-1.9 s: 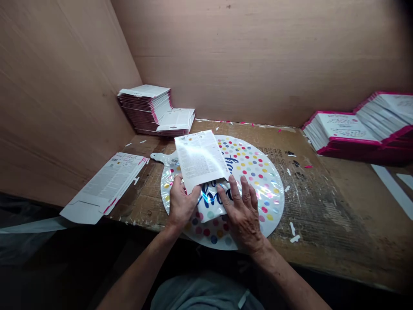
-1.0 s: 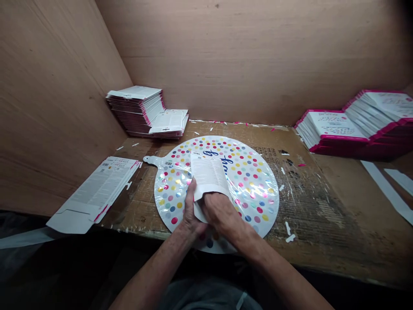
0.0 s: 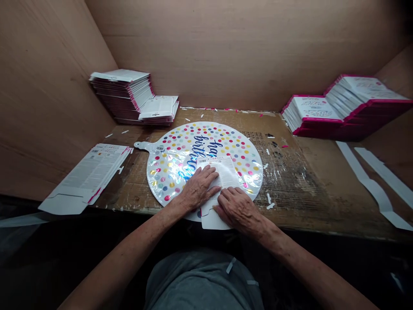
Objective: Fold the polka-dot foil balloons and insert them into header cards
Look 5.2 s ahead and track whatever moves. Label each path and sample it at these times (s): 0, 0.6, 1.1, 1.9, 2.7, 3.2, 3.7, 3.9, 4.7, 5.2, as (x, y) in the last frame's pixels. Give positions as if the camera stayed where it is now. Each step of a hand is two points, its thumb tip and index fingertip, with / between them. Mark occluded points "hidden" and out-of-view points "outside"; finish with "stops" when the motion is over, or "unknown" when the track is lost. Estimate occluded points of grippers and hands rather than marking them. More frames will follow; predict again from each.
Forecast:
white printed header card sleeve: (218, 189) (216, 186) (227, 184) (194, 152) (157, 103) stops
polka-dot foil birthday balloon: (205, 166) (205, 166) (205, 166) (205, 166) (205, 166) (205, 166) (209, 167) (212, 170) (202, 170) (217, 170)
left hand: (219, 188)/(221, 180) (218, 224)/(217, 213) (212, 201)/(204, 189) (186, 164)/(185, 165) (150, 115)/(152, 120) (156, 155)/(156, 159) (187, 196)/(184, 177) (155, 174)/(162, 169) (192, 168)/(191, 151) (195, 193)/(189, 193)
right hand: (217, 207)/(223, 207) (230, 222)/(225, 214) (231, 224)/(229, 208) (192, 172)/(193, 174) (176, 195)/(177, 201) (163, 164)/(169, 172) (146, 157)/(146, 159) (155, 151)/(159, 156) (225, 159)/(230, 166) (221, 171)/(223, 163)

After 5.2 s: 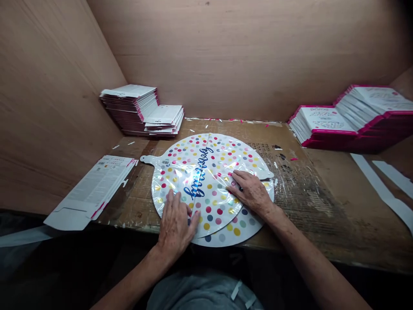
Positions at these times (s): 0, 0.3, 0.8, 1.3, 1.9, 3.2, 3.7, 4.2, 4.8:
polka-dot foil birthday balloon: (223, 185) (227, 188) (231, 170) (229, 160) (228, 162) (193, 181) (195, 186) (197, 173) (208, 185)
left hand: (199, 210)/(193, 210) (213, 192)/(216, 209) (206, 169)/(207, 175) (201, 161)/(195, 151) (208, 161)/(204, 153) (173, 196)/(173, 180) (170, 189)/(182, 181) (181, 174)/(175, 175) (120, 177)/(116, 182)
right hand: (227, 186)/(228, 176) (232, 228)/(235, 184) (238, 164)/(247, 173) (258, 165)/(261, 164) (250, 173)/(246, 173) (191, 189)/(189, 177) (208, 195)/(198, 193) (201, 161)/(208, 160) (200, 175)/(201, 172)

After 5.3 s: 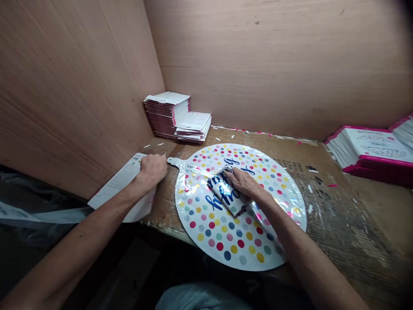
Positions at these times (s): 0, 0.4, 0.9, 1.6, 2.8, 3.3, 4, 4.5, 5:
polka-dot foil birthday balloon: (228, 193) (254, 206) (222, 233) (228, 216) (230, 219) hidden hidden hidden hidden
white printed header card sleeve: (129, 187) (202, 202) (195, 187) (207, 178) (231, 174) (239, 185) (246, 206) (253, 221) (252, 219)
left hand: (173, 160)/(167, 165) (211, 185)/(203, 183) (198, 206)/(198, 207) (212, 200)/(214, 201) (202, 178)/(238, 181) (225, 186)/(248, 189) (228, 197)/(219, 207) (256, 220)/(261, 208) (256, 222)/(260, 209)
right hand: (227, 173)/(230, 179) (255, 189)/(253, 190) (222, 209)/(218, 210) (229, 191)/(232, 197) (237, 235)/(224, 220) unknown

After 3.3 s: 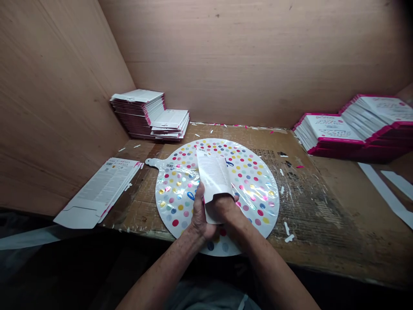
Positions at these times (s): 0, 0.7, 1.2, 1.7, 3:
white printed header card sleeve: (214, 179) (222, 197) (232, 209) (231, 208) (229, 199)
left hand: (201, 182)/(225, 182) (206, 192)/(199, 203) (235, 209)/(239, 197) (235, 211)/(239, 198) (228, 216)/(224, 213)

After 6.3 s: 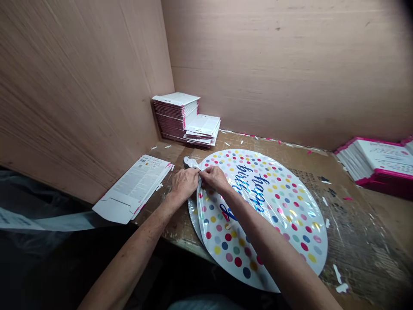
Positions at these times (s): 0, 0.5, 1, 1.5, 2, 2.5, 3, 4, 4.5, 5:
polka-dot foil birthday balloon: (258, 211) (262, 211) (261, 213) (261, 214) (255, 208) (268, 212) (291, 216) (270, 180) (270, 180) (263, 201)
left hand: (197, 177)/(200, 175) (193, 173)/(196, 174) (198, 170)/(195, 176) (193, 171)/(190, 174) outside (263, 228)/(246, 209) (296, 226)/(287, 252) (244, 180)/(242, 167) (257, 188)/(248, 173) (263, 220)/(273, 204)
right hand: (203, 175)/(201, 182) (202, 173)/(201, 175) (198, 175)/(199, 180) (227, 166)/(224, 171) (285, 194)/(289, 200) (278, 207)/(279, 194) (301, 273)/(332, 237) (310, 197)/(311, 192) (291, 199)/(283, 194) (266, 228)/(266, 216)

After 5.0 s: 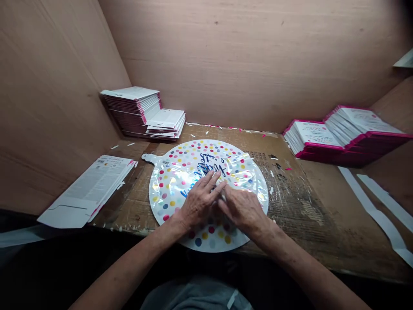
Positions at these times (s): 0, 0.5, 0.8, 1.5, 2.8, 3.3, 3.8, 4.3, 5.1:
polka-dot foil birthday balloon: (219, 183) (199, 185) (198, 184) (194, 199) (198, 197) (202, 206) (227, 217) (211, 225) (211, 208)
white printed header card sleeve: (88, 190) (88, 190) (88, 190) (88, 190) (88, 190) (90, 189) (175, 197) (180, 190) (190, 177)
left hand: (217, 198)/(224, 182) (180, 192)/(181, 191) (187, 184)/(183, 170) (174, 193)/(192, 189) (188, 179)/(187, 175) (113, 188)/(107, 196) (186, 176)/(175, 181) (191, 209)/(188, 199) (185, 193)/(185, 197)
right hand: (220, 204)/(222, 194) (215, 185)/(212, 189) (210, 177)/(215, 187) (211, 212)/(199, 209) (188, 188)/(191, 182) (195, 191)/(207, 194) (223, 196)/(226, 202) (205, 206)/(212, 212) (206, 188)/(213, 197)

